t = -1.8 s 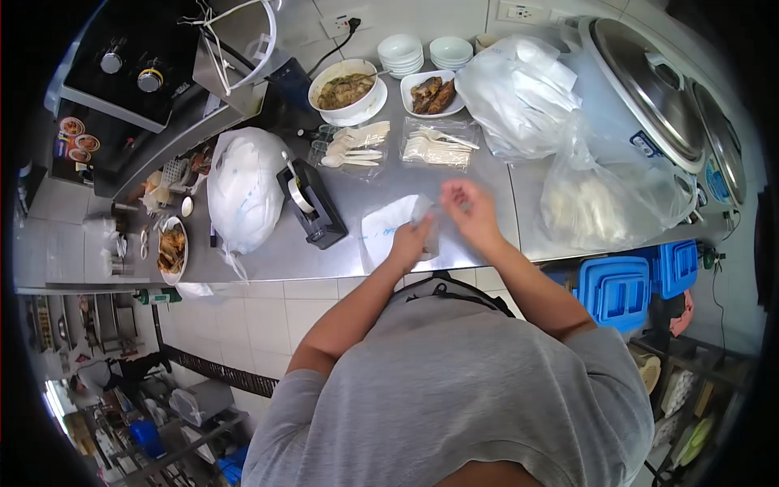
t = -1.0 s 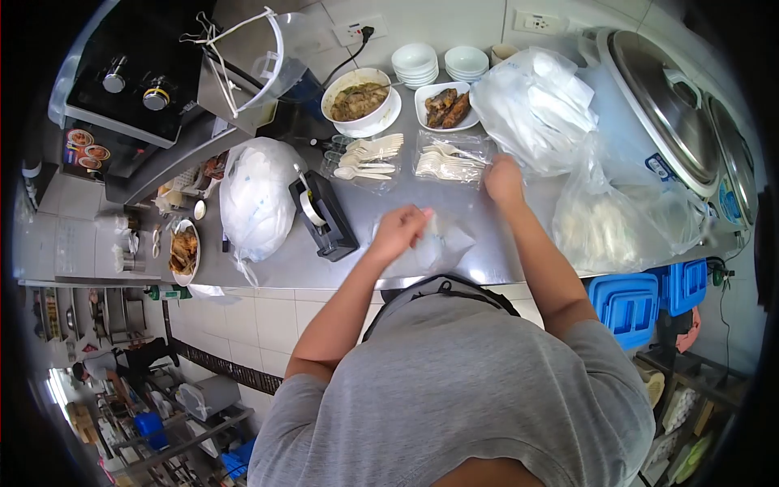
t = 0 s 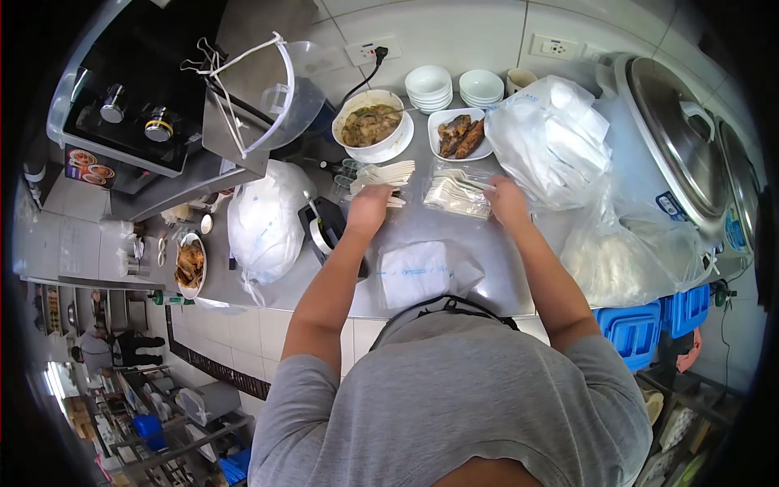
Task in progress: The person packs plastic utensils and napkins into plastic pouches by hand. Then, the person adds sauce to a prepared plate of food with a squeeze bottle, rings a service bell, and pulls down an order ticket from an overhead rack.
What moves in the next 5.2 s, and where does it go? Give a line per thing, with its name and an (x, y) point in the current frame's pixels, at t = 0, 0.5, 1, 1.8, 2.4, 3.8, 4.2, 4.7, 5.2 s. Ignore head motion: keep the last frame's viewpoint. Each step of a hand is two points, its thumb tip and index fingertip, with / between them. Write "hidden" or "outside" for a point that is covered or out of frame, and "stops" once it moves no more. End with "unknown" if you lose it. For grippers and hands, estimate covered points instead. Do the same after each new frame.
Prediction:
cream plastic spoon: (382, 197) (405, 229) (457, 292) (475, 280) (474, 270) hidden hidden hidden hidden
cream plastic fork: (475, 184) (514, 194) (458, 294) (482, 276) (476, 269) hidden hidden hidden hidden
left hand: (386, 197)/(388, 194) (404, 192)/(408, 192) (464, 262)/(468, 263) (441, 244)/(444, 247) (450, 273)/(443, 275) (429, 300)/(415, 261) (432, 303)/(419, 261) stops
right hand: (487, 194)/(490, 188) (523, 186)/(523, 187) (474, 252)/(475, 240) (521, 269)/(521, 267) (503, 270)/(504, 270) (455, 291)/(457, 291) (455, 280)/(449, 276) (451, 277)/(443, 264) (456, 271)/(453, 260)

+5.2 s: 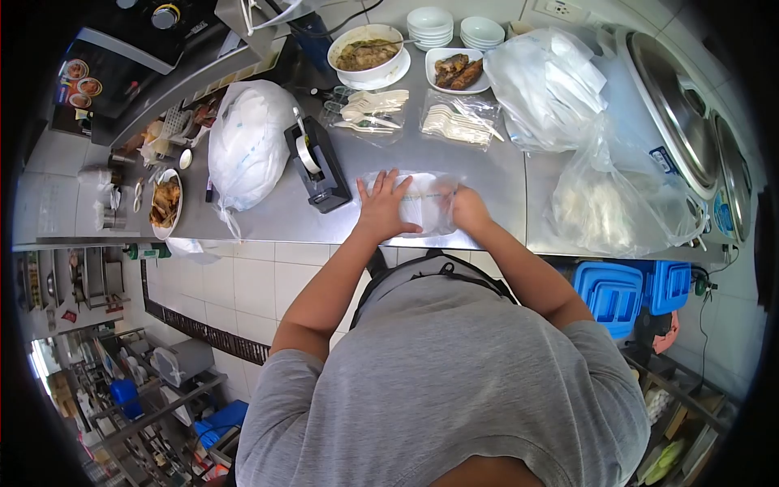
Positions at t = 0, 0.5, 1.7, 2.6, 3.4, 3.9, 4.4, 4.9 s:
clear plastic pouch with white napkin: (416, 203) (421, 201) (433, 191) (439, 181) (444, 182) (439, 181) (429, 181) (424, 182)
left hand: (416, 232)/(409, 179) (421, 232)/(412, 176) (412, 232)/(408, 194) (388, 178)/(386, 181) (398, 178)/(389, 180) (401, 172)/(398, 165) (411, 202)/(413, 178) (415, 204)/(414, 179)
right hand: (446, 198)/(443, 186) (483, 175)/(488, 169) (456, 204)/(473, 169) (476, 189)/(479, 186) (423, 209)/(431, 179) (421, 214)/(430, 181) (447, 197)/(465, 172) (312, 188)/(324, 188)

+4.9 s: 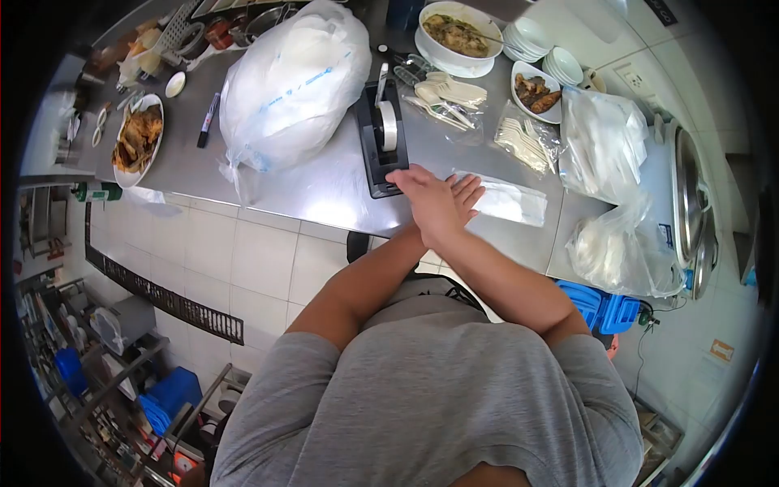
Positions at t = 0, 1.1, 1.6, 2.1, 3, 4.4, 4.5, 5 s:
clear plastic pouch with white napkin: (499, 198) (504, 202) (507, 203) (500, 207) (522, 189) (465, 161) (394, 117) (294, 129)
left hand: (475, 213)/(481, 188) (474, 205)/(473, 168) (475, 206)/(473, 179) (483, 237)/(494, 206) (515, 228)/(510, 201) (427, 180)/(439, 174) (370, 151)/(384, 140) (277, 161)/(283, 136)
right hand: (398, 175)/(403, 176) (485, 184)/(488, 191) (485, 187)/(500, 190) (536, 200)/(540, 203) (585, 172)/(544, 137) (492, 170)/(487, 160) (463, 165)/(456, 163) (397, 193)/(392, 195)

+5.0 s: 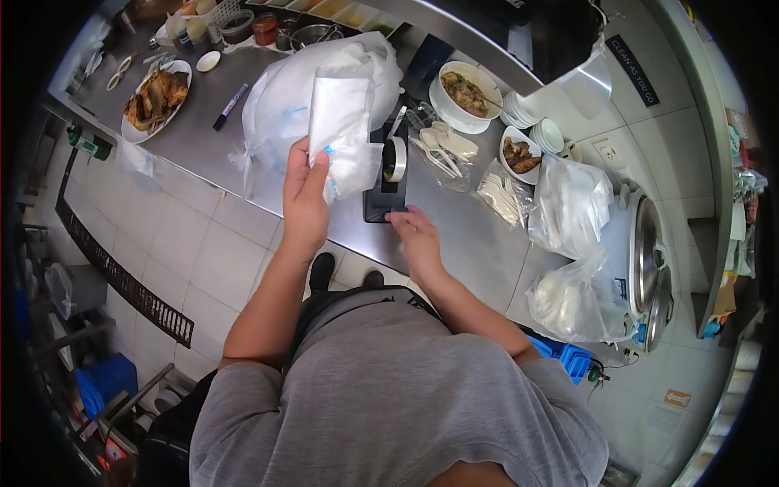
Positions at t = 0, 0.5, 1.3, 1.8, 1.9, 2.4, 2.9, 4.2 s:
clear plastic pouch with white napkin: (342, 131) (355, 141) (446, 158) (634, 234) (648, 233) hidden hidden hidden
left hand: (322, 153)/(328, 135) (330, 153)/(345, 136) (422, 181)/(428, 172) (508, 217)/(503, 193) (511, 225)/(508, 204) (428, 171)/(429, 160) (329, 100)/(328, 100) (495, 246)/(503, 235)
right hand: (395, 215)/(389, 216) (408, 232)/(403, 236) (436, 187)/(455, 187) (620, 232)/(624, 232) (632, 233)/(639, 233) (554, 203)/(560, 192) (466, 216)/(466, 208) (503, 254)/(504, 254)

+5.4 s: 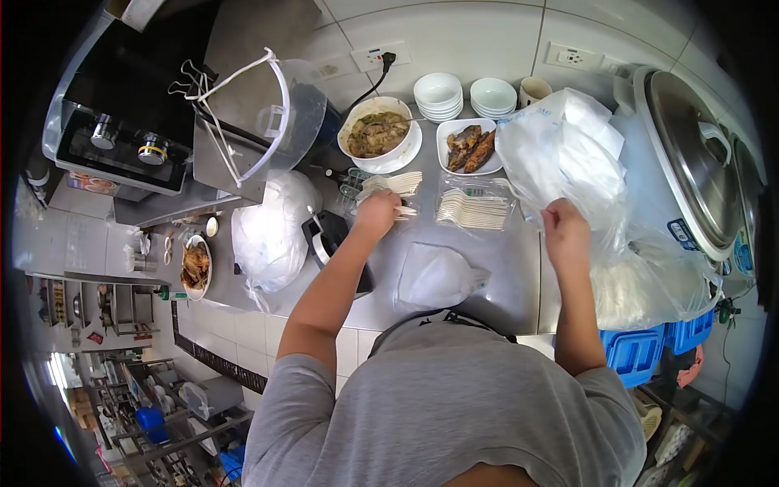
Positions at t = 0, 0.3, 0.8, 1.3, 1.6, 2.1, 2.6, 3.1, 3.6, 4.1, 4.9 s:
clear plastic pouch with white napkin: (438, 275) (438, 275) (438, 275) (438, 275) (438, 275) (438, 281) (433, 296) (444, 298) (448, 292) (455, 292) (468, 290)
cream plastic spoon: (394, 208) (433, 221) (449, 301) (478, 339) (479, 348) (514, 291) (499, 291) (488, 287) (444, 289) hidden hidden
cream plastic fork: hidden (498, 283) (480, 317) (479, 341) (478, 351) (514, 291) (499, 291) (488, 287) (444, 289) hidden hidden
left hand: (395, 209)/(397, 205) (429, 197)/(433, 198) (454, 275)/(467, 278) (487, 312)/(496, 316) (488, 318)/(497, 324) (468, 290)/(445, 281) (464, 291)/(454, 287) (451, 294)/(453, 279) (478, 302)/(476, 292) (450, 319)/(436, 275) (459, 322)/(449, 276)
right hand: (547, 212)/(551, 212) (542, 248)/(542, 244) (522, 280)/(518, 277) (507, 304)/(503, 295) (509, 314)/(508, 306) (550, 291)/(550, 288) (528, 293)/(529, 290) (525, 288)/(525, 285) (481, 291)/(482, 287) (486, 321)/(490, 311) (524, 304)/(528, 301)

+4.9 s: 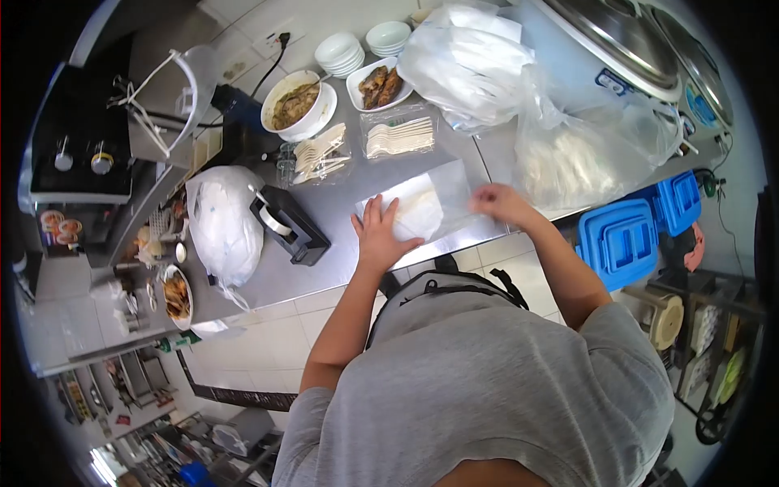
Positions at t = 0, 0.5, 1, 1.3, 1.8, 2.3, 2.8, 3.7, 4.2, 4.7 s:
clear plastic pouch with white napkin: (417, 208) (425, 205) (417, 211) (415, 213) (413, 217) (412, 220) (411, 220) (425, 204) (403, 214) (400, 204)
left hand: (420, 243)/(394, 201) (427, 244)/(396, 198) (425, 245)/(396, 198) (423, 244)/(395, 198) (419, 247)/(393, 200) (418, 245)/(393, 199) (416, 245)/(393, 199) (416, 230)/(392, 190) (388, 269)/(381, 248) (358, 224)/(359, 223)
right hand: (478, 203)/(483, 201) (474, 204)/(471, 191) (438, 211)/(447, 212) (428, 226)/(439, 225) (449, 228)/(462, 226) (437, 213)/(430, 201) (432, 218)/(426, 201) (389, 222)/(395, 185) (440, 245)/(438, 215) (457, 205)/(458, 206)

